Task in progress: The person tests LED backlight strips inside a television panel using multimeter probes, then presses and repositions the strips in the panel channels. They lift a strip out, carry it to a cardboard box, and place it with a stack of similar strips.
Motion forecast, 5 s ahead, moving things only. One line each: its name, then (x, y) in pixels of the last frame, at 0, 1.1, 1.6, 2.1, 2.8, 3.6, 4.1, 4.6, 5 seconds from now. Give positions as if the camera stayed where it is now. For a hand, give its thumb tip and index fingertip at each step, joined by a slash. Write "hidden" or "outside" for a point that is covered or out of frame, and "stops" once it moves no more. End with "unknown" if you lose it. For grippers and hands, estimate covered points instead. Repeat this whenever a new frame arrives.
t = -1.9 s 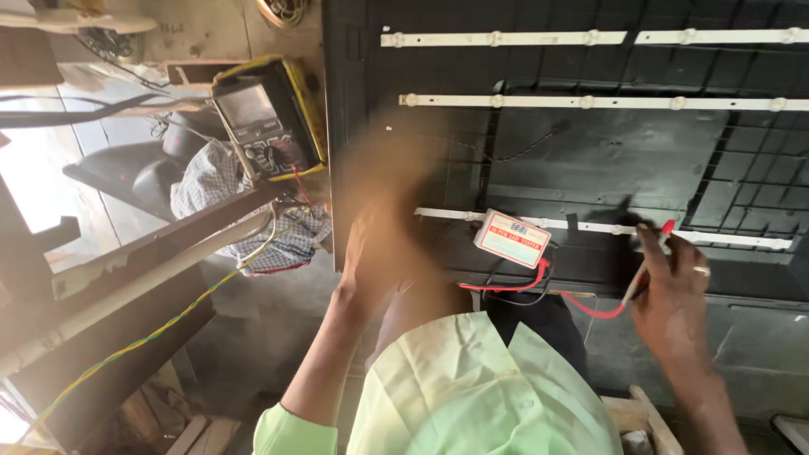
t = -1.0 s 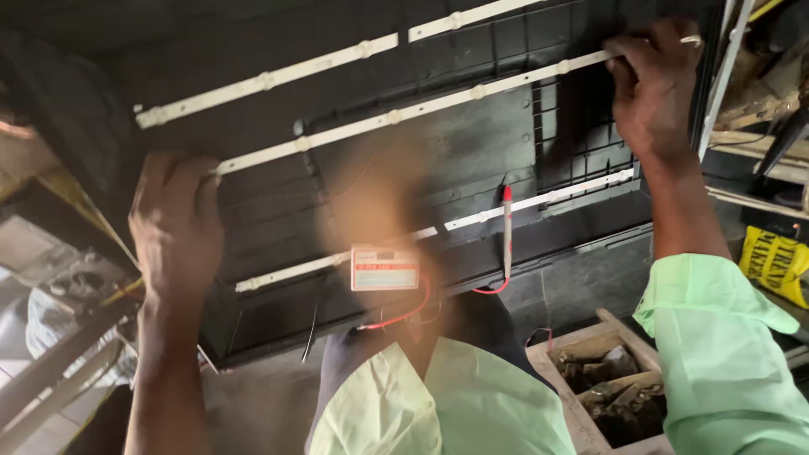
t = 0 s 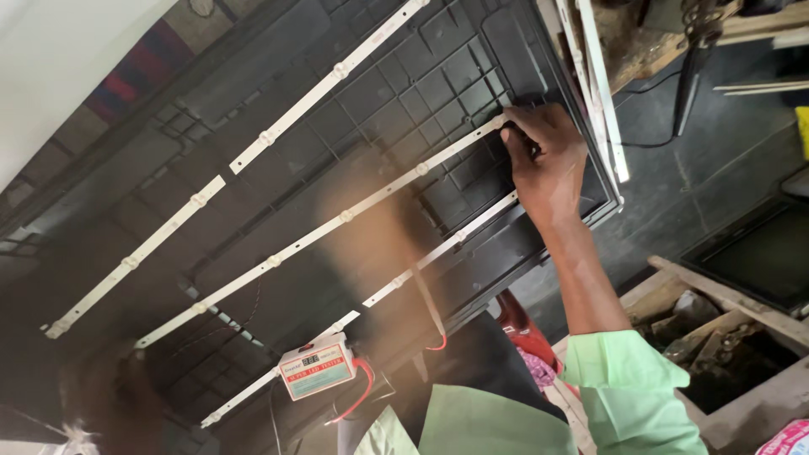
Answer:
white LED backlight strip: (344, 219) (335, 247) (335, 247) (335, 247) (335, 247) (335, 247) (335, 247) (335, 256) (353, 247)
left hand: (133, 360)/(132, 355) (84, 316)/(74, 309) (91, 321)/(80, 312) (88, 326)/(82, 317) (98, 336)/(90, 334) (72, 343)/(64, 335) (74, 350)/(68, 341) (148, 372)/(135, 362) (147, 372)/(139, 367)
right hand: (509, 130)/(511, 107) (483, 10)/outside (489, 24)/(483, 11) (492, 31)/(485, 20) (459, 45)/(454, 23) (446, 58)/(445, 39) (449, 63)/(448, 39) (520, 99)/(520, 86) (511, 162)/(517, 145)

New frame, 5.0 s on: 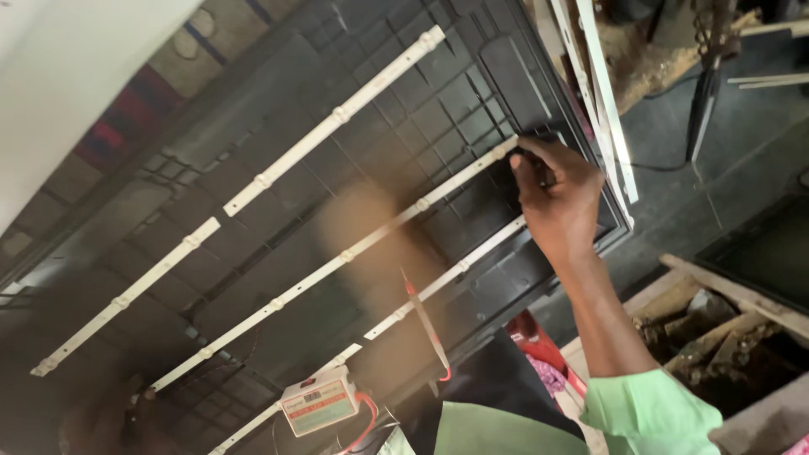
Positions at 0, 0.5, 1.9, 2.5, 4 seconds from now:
white LED backlight strip: (346, 257) (346, 256) (342, 260) (340, 252) (378, 217)
left hand: (146, 386)/(137, 381) (149, 381)/(135, 372) (157, 384)/(145, 384) (164, 393)/(147, 389) (202, 390)/(185, 385)
right hand: (516, 158)/(522, 139) (505, 158)/(513, 140) (481, 163)/(486, 149) (479, 148)/(484, 131) (526, 109)/(515, 98)

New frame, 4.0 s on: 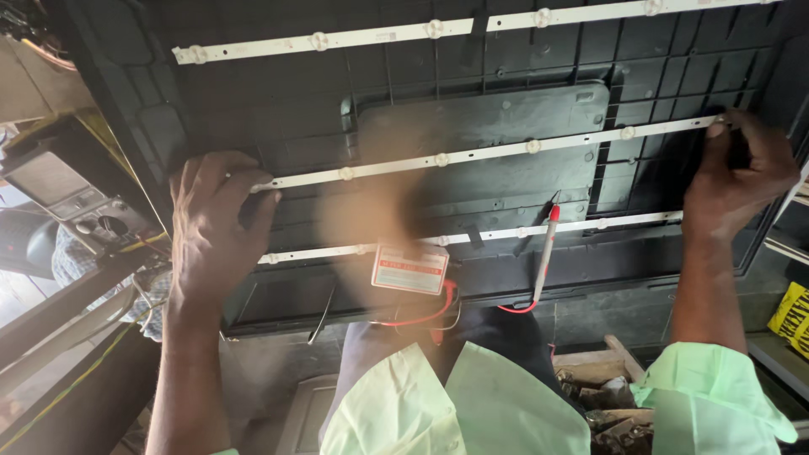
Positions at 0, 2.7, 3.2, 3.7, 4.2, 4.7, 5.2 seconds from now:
white LED backlight strip: (487, 153) (475, 135) (474, 134) stops
left hand: (274, 197)/(267, 181) (278, 201)/(262, 176) (278, 199)/(268, 178) (277, 205)/(267, 172) (269, 206)/(259, 173) (259, 170)/(240, 163) (272, 173)/(255, 169)
right hand: (719, 133)/(724, 115) (739, 103)/(741, 100) (737, 107)/(736, 92) (737, 108)/(733, 91) (737, 102)/(733, 88) (731, 99)/(729, 89) (734, 93)/(737, 86)

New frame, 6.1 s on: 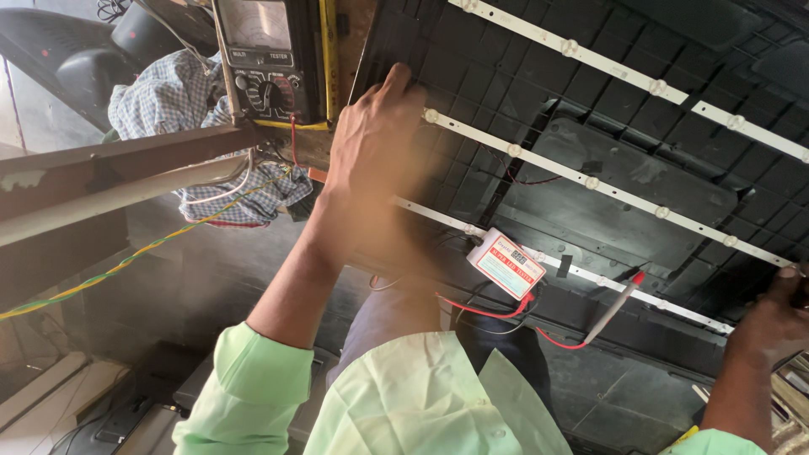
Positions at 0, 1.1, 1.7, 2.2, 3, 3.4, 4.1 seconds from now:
left hand: (421, 131)/(407, 119) (409, 123)/(400, 105) (417, 120)/(399, 109) (419, 129)/(402, 123) (421, 105)/(411, 108) (450, 7)/outside (457, 5)/(446, 1)

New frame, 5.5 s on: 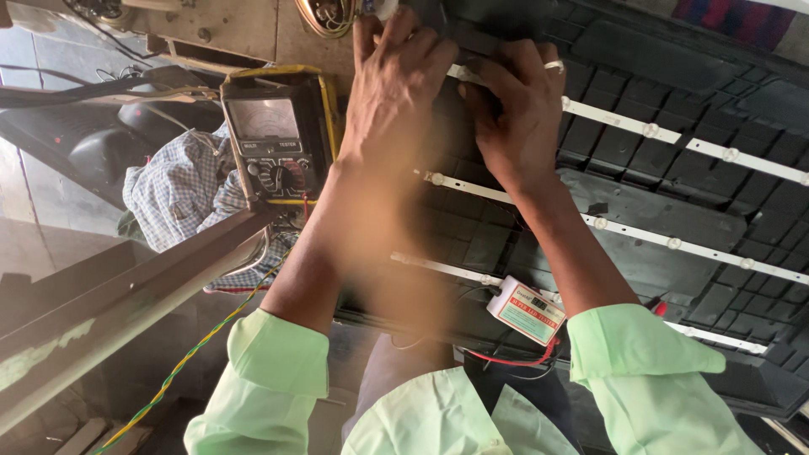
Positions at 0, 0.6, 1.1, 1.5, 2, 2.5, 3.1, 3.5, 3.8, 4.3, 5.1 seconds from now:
white and red LED tester box: (527, 312) (527, 312) (527, 312) (527, 312) (527, 312) (527, 312) (527, 312) (531, 309) (501, 323) (462, 311) (465, 344)
red-tipped test probe: (655, 312) (655, 312) (655, 312) (655, 312) (655, 312) (655, 312) (655, 312) (655, 312) (655, 312) (633, 317) (643, 366)
left hand: (432, 80)/(438, 62) (446, 94)/(444, 68) (457, 96)/(448, 64) (452, 92)/(449, 46) (457, 91)/(456, 36) (404, 125)/(400, 84) (448, 266)/(459, 225) (498, 313)/(527, 261) (464, 315)/(481, 268) (426, 305)/(437, 261) (436, 350)/(438, 285)
right hand: (464, 82)/(465, 58) (452, 69)/(459, 55) (450, 73)/(456, 54) (446, 73)/(452, 56) (448, 74)/(452, 52) (457, 82)/(467, 61) (538, 311)/(560, 267) (515, 318)/(545, 275) (486, 325)/(505, 283) (635, 305)/(644, 285) (619, 368)/(623, 347)

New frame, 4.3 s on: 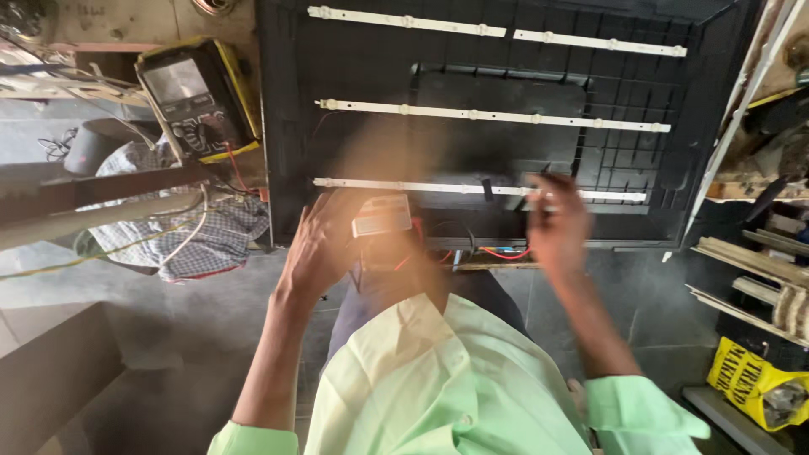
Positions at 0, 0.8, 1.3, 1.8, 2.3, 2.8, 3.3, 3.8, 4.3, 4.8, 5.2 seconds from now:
white and red LED tester box: (382, 216) (382, 230) (378, 318) (323, 337) (380, 306) (396, 251) (389, 250) (389, 250) hidden hidden hidden
red-tipped test probe: (540, 209) (552, 240) (457, 314) (551, 353) (623, 382) (537, 314) (480, 299) (468, 209) (455, 191) (447, 202) (421, 199)
black test probe: hidden hidden hidden (532, 358) (598, 408) (515, 321) hidden hidden hidden hidden hidden
left hand: (364, 237)/(363, 196) (376, 266)/(363, 208) (381, 344)/(375, 305) (331, 367)/(310, 319) (378, 316)/(366, 285) (391, 236)/(379, 212) (389, 258)/(379, 238) (321, 216)/(318, 206) (308, 131)/(310, 122) (320, 125)/(317, 117) (307, 136)/(306, 129)
right hand: (535, 196)/(533, 174) (529, 242)/(530, 226) (431, 334)/(421, 321) (511, 378)/(521, 361) (605, 432)/(598, 407) (511, 338)/(519, 313) (456, 325)/(437, 286) (437, 228)/(442, 191) (430, 209)/(437, 171) (442, 218)/(431, 185) (422, 219)/(414, 194)

